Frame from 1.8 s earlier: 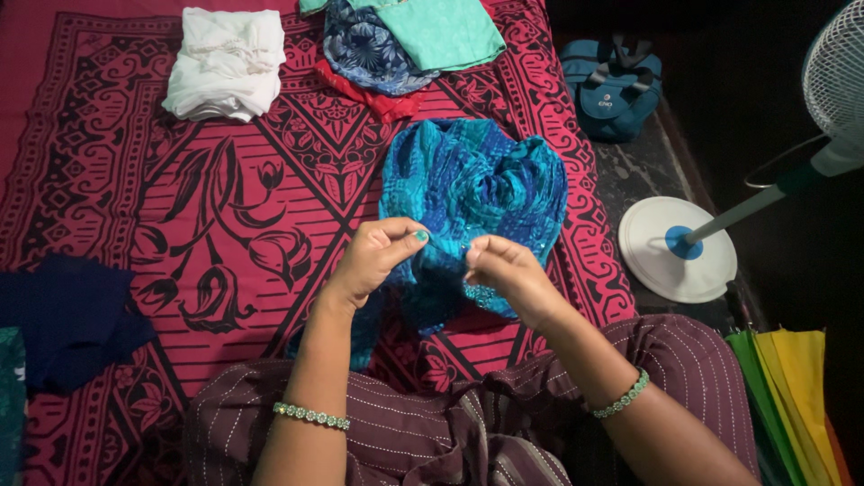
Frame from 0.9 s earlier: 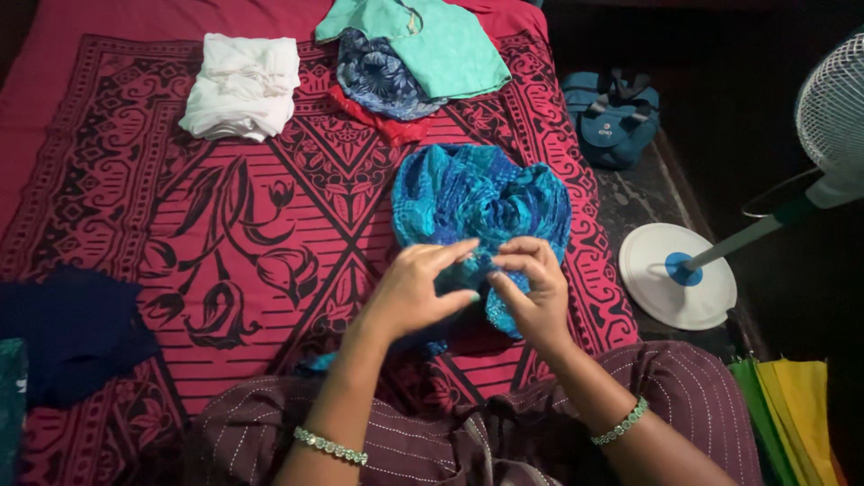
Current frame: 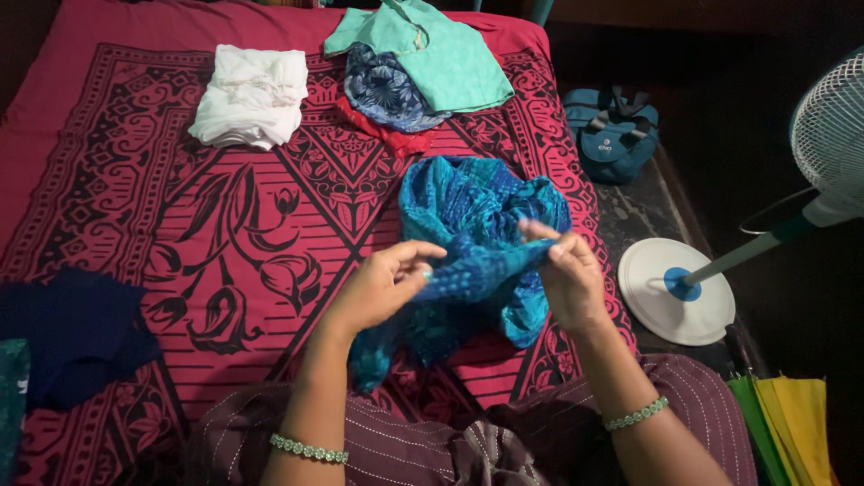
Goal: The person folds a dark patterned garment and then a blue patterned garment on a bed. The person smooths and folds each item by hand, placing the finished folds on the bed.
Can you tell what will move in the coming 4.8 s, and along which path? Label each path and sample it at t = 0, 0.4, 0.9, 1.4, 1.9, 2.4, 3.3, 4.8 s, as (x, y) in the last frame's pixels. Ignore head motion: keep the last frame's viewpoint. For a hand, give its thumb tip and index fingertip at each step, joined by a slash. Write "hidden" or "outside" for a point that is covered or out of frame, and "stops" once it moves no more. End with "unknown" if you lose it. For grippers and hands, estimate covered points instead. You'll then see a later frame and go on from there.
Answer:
blue and turquoise patterned garment: (473, 257) (480, 253) (472, 245) (473, 242) (467, 238) (481, 243) (486, 239) (481, 247)
left hand: (427, 283)/(441, 261) (378, 340)/(376, 331) (363, 246)/(362, 241) (386, 262)/(368, 259) (431, 300)/(390, 248) (434, 312)/(386, 248) (473, 277)/(443, 248) (420, 295)/(391, 250)
right hand: (560, 249)/(561, 254) (641, 213)/(639, 221) (581, 212)/(587, 207) (552, 210)/(561, 207) (455, 259)/(467, 222) (520, 231)/(541, 207) (525, 236)/(543, 211) (522, 239)/(542, 215)

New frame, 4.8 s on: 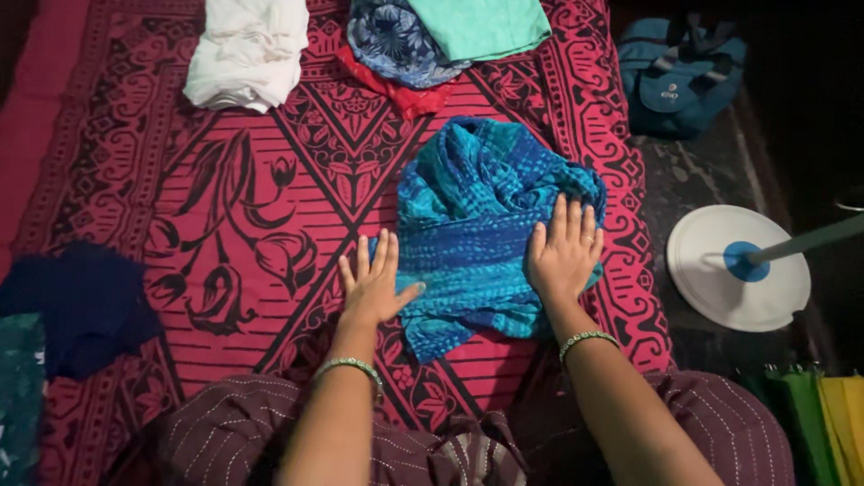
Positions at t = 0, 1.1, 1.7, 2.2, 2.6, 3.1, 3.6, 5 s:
left hand: (423, 285)/(391, 234) (435, 315)/(399, 236) (435, 310)/(399, 234) (432, 310)/(396, 235) (432, 308)/(396, 234) (435, 307)/(398, 233) (436, 308)/(399, 232) (424, 274)/(376, 216)
right hand: (540, 224)/(565, 195) (483, 269)/(483, 219) (520, 229)/(533, 182) (501, 205)/(520, 158) (436, 284)/(420, 245) (460, 250)/(460, 208) (508, 211)/(526, 169) (591, 215)/(600, 190)

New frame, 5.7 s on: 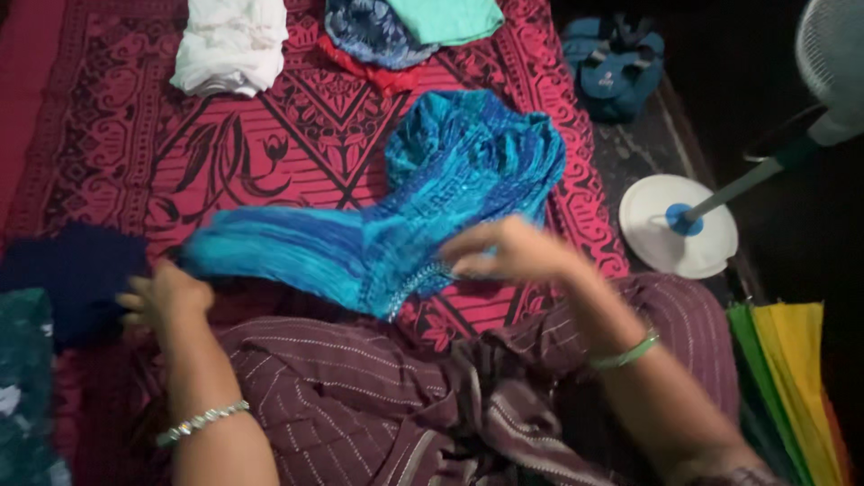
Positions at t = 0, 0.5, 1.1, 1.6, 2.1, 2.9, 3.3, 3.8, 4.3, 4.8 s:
blue and turquoise patterned garment: (425, 209) (454, 201) (454, 184) (456, 180) (451, 196) (448, 190) (471, 178) (475, 186) (470, 182) (447, 207)
left hand: (196, 273)/(167, 249) (473, 266)/(483, 242) (431, 184)/(440, 170) (440, 183)/(453, 169) (377, 208)/(371, 197) (421, 236)/(413, 242) (490, 196)/(505, 195) (375, 151)/(392, 142) (412, 162)/(424, 148) (235, 187)/(257, 176)
right hand: (466, 274)/(452, 251) (522, 265)/(523, 249) (527, 197)/(519, 203) (586, 159)/(567, 143) (537, 175)/(539, 161) (518, 190)/(514, 188) (476, 224)/(494, 204) (496, 225)/(491, 224) (452, 250)/(449, 239) (495, 259)/(480, 257)

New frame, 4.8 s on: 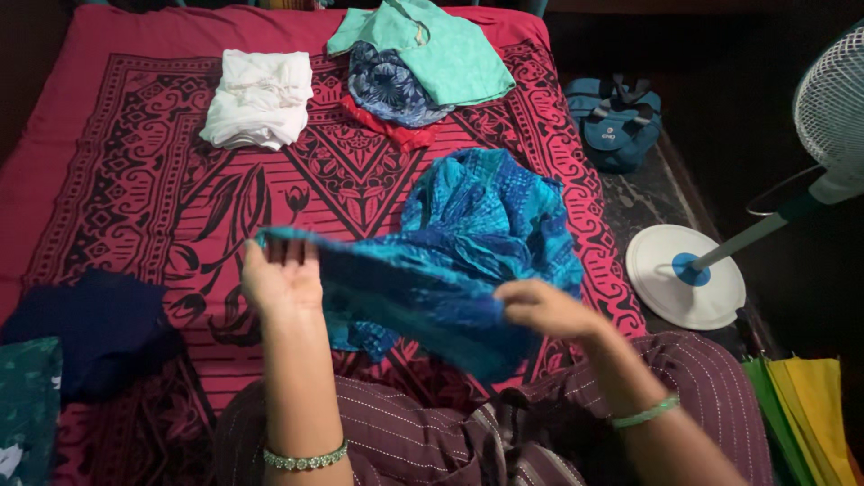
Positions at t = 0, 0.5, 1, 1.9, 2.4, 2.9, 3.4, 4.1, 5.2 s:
blue and turquoise patterned garment: (459, 263) (466, 260) (464, 254) (462, 252) (464, 254) (463, 251) (466, 255) (482, 259) (489, 261)
left hand: (250, 241)/(272, 229) (369, 237)/(377, 234) (428, 257)/(409, 232) (440, 261)/(418, 231) (420, 245)/(398, 222) (407, 224)/(400, 216) (450, 250)/(453, 234) (404, 299)/(398, 290) (435, 282)/(433, 282)
right hand: (508, 317)/(492, 315) (588, 285)/(588, 282) (576, 248)/(585, 249) (504, 254)/(530, 233) (573, 243)/(603, 236) (584, 244)/(611, 246) (470, 266)/(470, 242) (593, 267)/(586, 257) (575, 269)/(570, 261)

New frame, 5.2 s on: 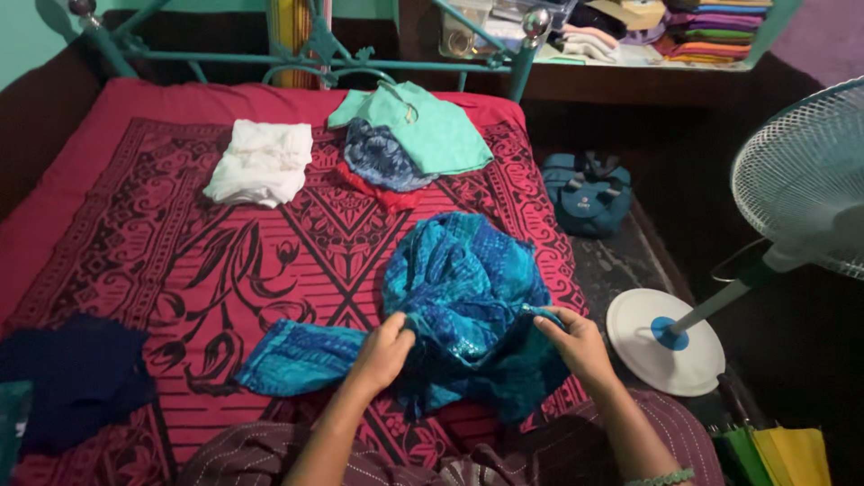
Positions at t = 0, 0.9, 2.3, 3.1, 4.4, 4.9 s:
blue and turquoise patterned garment: (459, 313) (460, 309) (437, 287) (427, 301) (444, 297) (468, 291)
left hand: (408, 332)/(406, 332) (409, 300)/(413, 314) (427, 317)/(434, 309) (368, 289)/(374, 280) (396, 325)/(394, 304) (455, 353)/(455, 331)
right hand: (538, 322)/(535, 315) (556, 306)/(550, 307) (449, 356)/(444, 307) (404, 228)/(412, 206) (487, 216)/(478, 204) (599, 251)/(588, 239)

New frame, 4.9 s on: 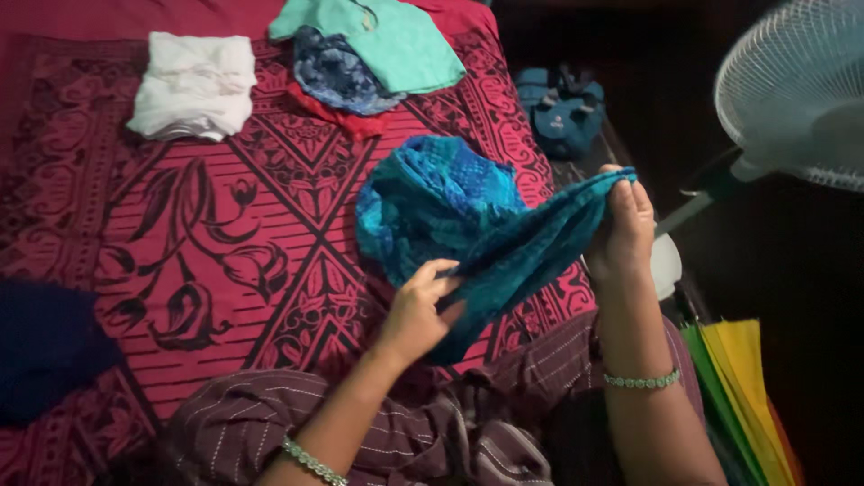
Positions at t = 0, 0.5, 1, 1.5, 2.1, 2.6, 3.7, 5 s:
blue and turquoise patterned garment: (473, 236) (474, 237) (482, 238) (481, 243) (487, 241) (478, 241) (441, 234) (445, 237)
left hand: (461, 303)/(459, 280) (462, 312)/(478, 306) (492, 340)/(485, 324) (484, 332)/(477, 322) (436, 275)/(436, 269) (379, 258)/(384, 248) (425, 279)/(401, 246) (471, 270)/(455, 239)
right hand: (621, 185)/(606, 172) (640, 174)/(622, 163) (660, 172)/(645, 163) (711, 192)/(692, 181) (713, 206)/(698, 200) (668, 199)/(658, 202) (459, 246)/(461, 222) (475, 250)/(509, 218)

